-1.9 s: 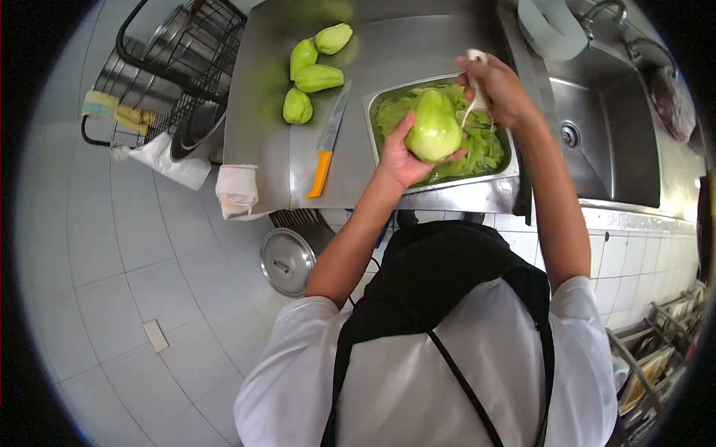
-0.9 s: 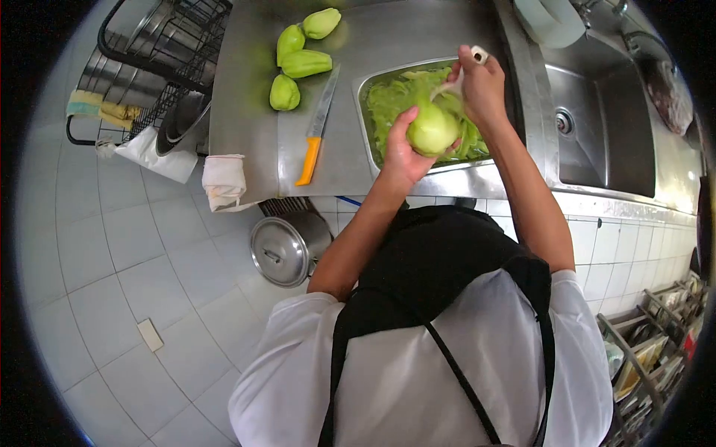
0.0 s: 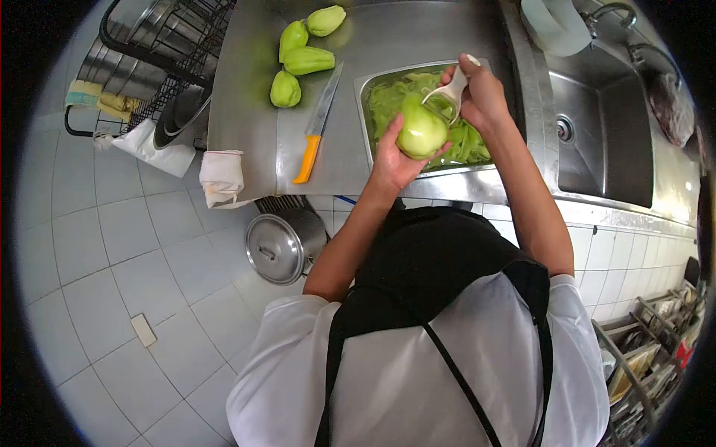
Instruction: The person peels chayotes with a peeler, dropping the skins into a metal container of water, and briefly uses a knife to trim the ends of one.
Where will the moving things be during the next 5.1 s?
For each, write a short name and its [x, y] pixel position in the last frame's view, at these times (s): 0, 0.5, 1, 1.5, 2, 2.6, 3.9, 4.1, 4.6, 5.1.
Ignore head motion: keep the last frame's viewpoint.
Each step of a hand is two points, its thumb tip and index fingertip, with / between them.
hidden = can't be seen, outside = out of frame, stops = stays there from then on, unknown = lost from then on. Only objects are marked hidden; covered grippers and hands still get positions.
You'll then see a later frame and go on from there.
peeled green chayote: [422, 127] [429, 139] [423, 137] [428, 140] [432, 140] [405, 138] [414, 135] [426, 139] [421, 143] [410, 138]
white Y-shaped peeler: [453, 88] [451, 97] [453, 109] [456, 106] [456, 111] [469, 100] [455, 105] [457, 107] [448, 109] [435, 101]
left hand: [398, 114]/[424, 107] [413, 128]/[432, 120] [403, 118]/[429, 111] [407, 120]/[433, 116] [409, 116]/[441, 116] [376, 123]/[411, 119] [395, 115]/[418, 110] [409, 119]/[431, 117] [402, 122]/[426, 120] [395, 120]/[412, 118]
right hand: [462, 55]/[454, 61] [454, 62]/[455, 68] [456, 73]/[456, 78] [461, 70]/[461, 74] [447, 75]/[444, 76] [457, 71]/[462, 72] [460, 67]/[453, 72] [461, 69]/[456, 74] [445, 70]/[445, 79] [433, 63]/[435, 71]

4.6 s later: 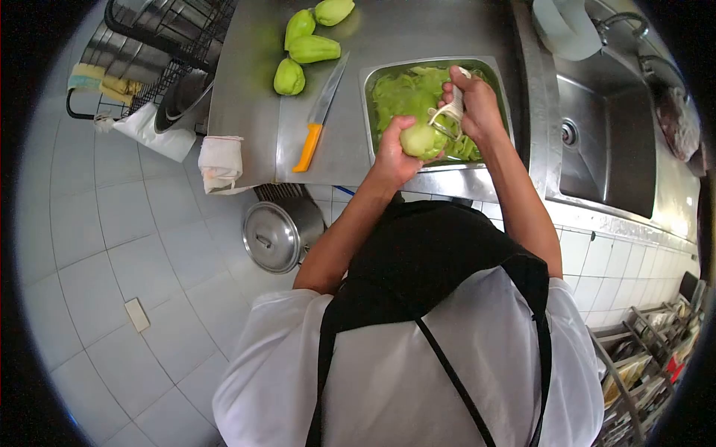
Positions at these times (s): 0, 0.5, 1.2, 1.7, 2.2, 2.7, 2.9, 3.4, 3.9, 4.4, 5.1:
peeled green chayote: [424, 137] [413, 132] [431, 123] [416, 120] [429, 125] [427, 121] [416, 116] [428, 123] [423, 130] [411, 131] [416, 133]
white Y-shaped peeler: [453, 105] [440, 96] [463, 71] [460, 66] [454, 85] [455, 81] [472, 64] [455, 87] [449, 81] [441, 81] [436, 96]
left hand: [406, 116]/[431, 114] [399, 113]/[416, 112] [417, 110]/[430, 107] [406, 110]/[420, 109] [415, 102]/[428, 104] [413, 115]/[429, 111] [391, 103]/[419, 104] [410, 99]/[434, 99] [402, 116]/[426, 116] [391, 118]/[417, 119] [397, 113]/[425, 117]
right hand: [453, 66]/[452, 74] [440, 58]/[442, 66] [467, 41]/[471, 48] [461, 45]/[463, 44] [459, 52]/[456, 55] [448, 66]/[453, 63] [467, 48]/[470, 47] [468, 51]/[461, 57] [462, 54]/[458, 59] [449, 52]/[448, 58] [441, 62]/[436, 67]

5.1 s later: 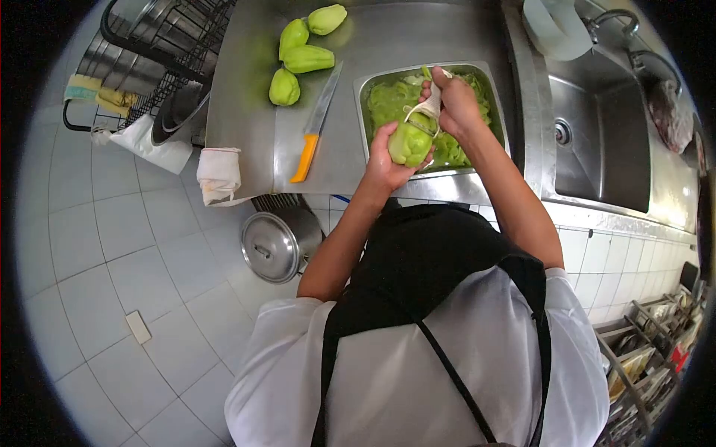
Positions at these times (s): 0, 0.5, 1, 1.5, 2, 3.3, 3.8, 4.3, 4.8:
peeled green chayote: [412, 141] [408, 142] [395, 90] [421, 134] [428, 133] [421, 141] stops
white Y-shaped peeler: [431, 103] [452, 91] [440, 123] [452, 114] [466, 92] [448, 94] [445, 101] [462, 96] [459, 91]
left hand: [392, 121]/[420, 124] [387, 130]/[420, 131] [383, 94]/[394, 84] [422, 142]/[443, 111] [434, 128]/[432, 104] [433, 132]/[427, 114] [438, 140]/[424, 119] [440, 151]/[426, 114] [441, 149]/[412, 114]
right hand: [435, 69]/[430, 75] [447, 75]/[457, 74] [411, 96]/[424, 95] [446, 149]/[424, 104] [470, 56]/[468, 61] [452, 60]/[450, 58] [445, 64]/[444, 64] [460, 78]/[465, 77] [468, 56]/[462, 55]

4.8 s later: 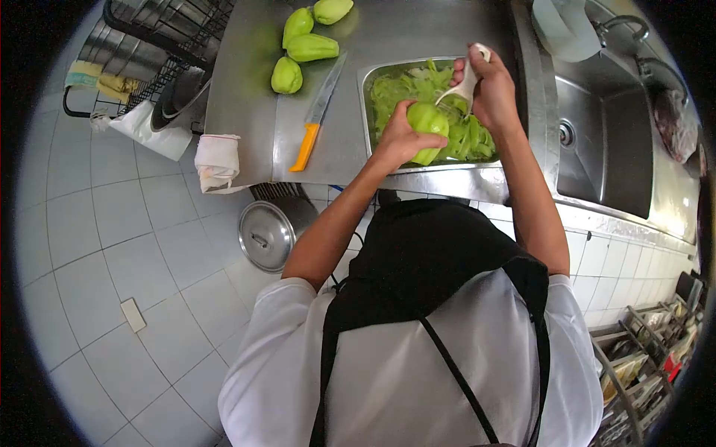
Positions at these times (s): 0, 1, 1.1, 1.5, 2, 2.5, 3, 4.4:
peeled green chayote: [426, 132] [424, 130] [423, 127] [452, 111] [455, 108] [454, 113] [445, 118] [430, 114]
white Y-shaped peeler: [464, 84] [470, 92] [467, 93] [471, 83] [481, 85] [481, 79] [465, 82] [469, 74]
left hand: [444, 142]/[415, 106] [442, 151]/[416, 106] [443, 144]/[413, 101] [460, 139]/[420, 82] [469, 137]/[433, 86] [473, 134]/[448, 84] [460, 133]/[432, 94] [449, 131]/[425, 91]
right hand: [475, 49]/[469, 48] [468, 65]/[470, 63] [464, 71]/[464, 70] [471, 71]/[460, 68] [480, 67]/[474, 69] [487, 60]/[483, 62] [479, 41]/[467, 42] [481, 49]/[473, 50]

